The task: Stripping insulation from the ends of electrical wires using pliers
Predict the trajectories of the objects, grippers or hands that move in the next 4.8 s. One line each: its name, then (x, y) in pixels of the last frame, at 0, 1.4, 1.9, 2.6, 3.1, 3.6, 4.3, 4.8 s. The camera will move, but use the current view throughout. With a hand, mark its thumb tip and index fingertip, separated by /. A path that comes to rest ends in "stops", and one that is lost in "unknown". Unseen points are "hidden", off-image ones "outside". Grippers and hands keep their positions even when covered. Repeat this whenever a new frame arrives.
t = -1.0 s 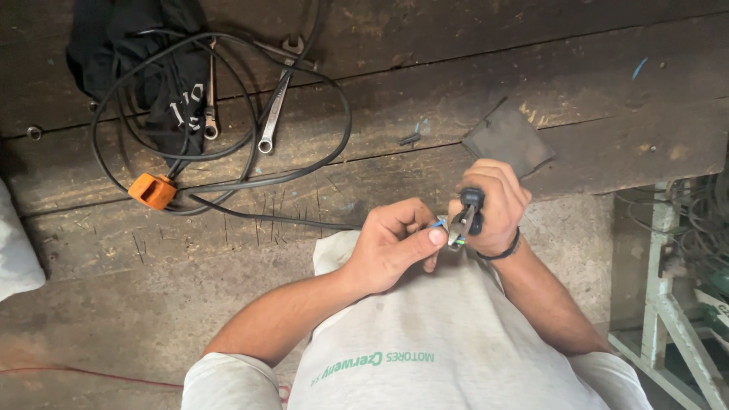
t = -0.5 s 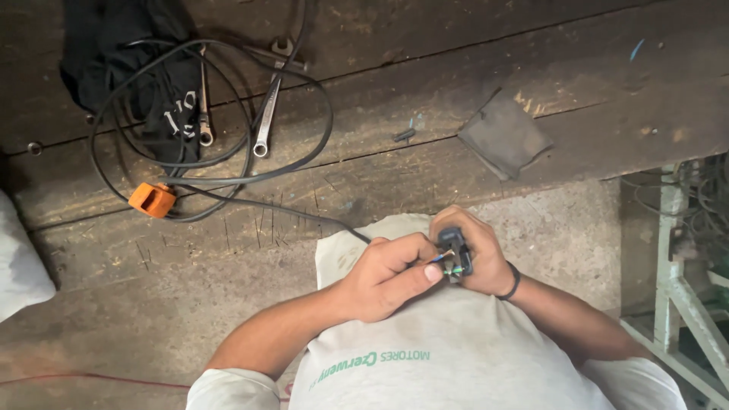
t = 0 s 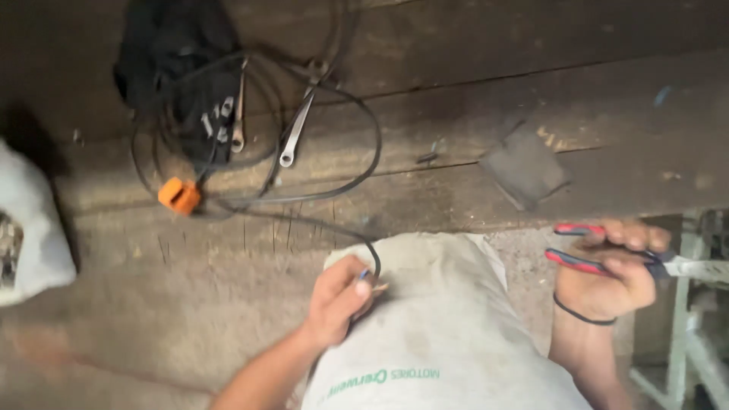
red and blue handled cutting pliers: (644, 262) (452, 263) (465, 253) (462, 251) (462, 272) (456, 271) (472, 145) (494, 147)
left hand: (367, 283)/(363, 293) (453, 296)/(414, 325) (450, 285)/(450, 286) (444, 281)/(441, 294) (446, 290)/(443, 301) (448, 291)/(447, 301) (436, 237)/(439, 226) (467, 184)/(462, 174)
right hand: (610, 265)/(652, 248) (439, 286)/(425, 240) (447, 258)/(443, 223) (445, 252)/(440, 219) (441, 288)/(446, 259) (438, 279)/(431, 257) (482, 179)/(489, 141) (543, 245)/(546, 235)

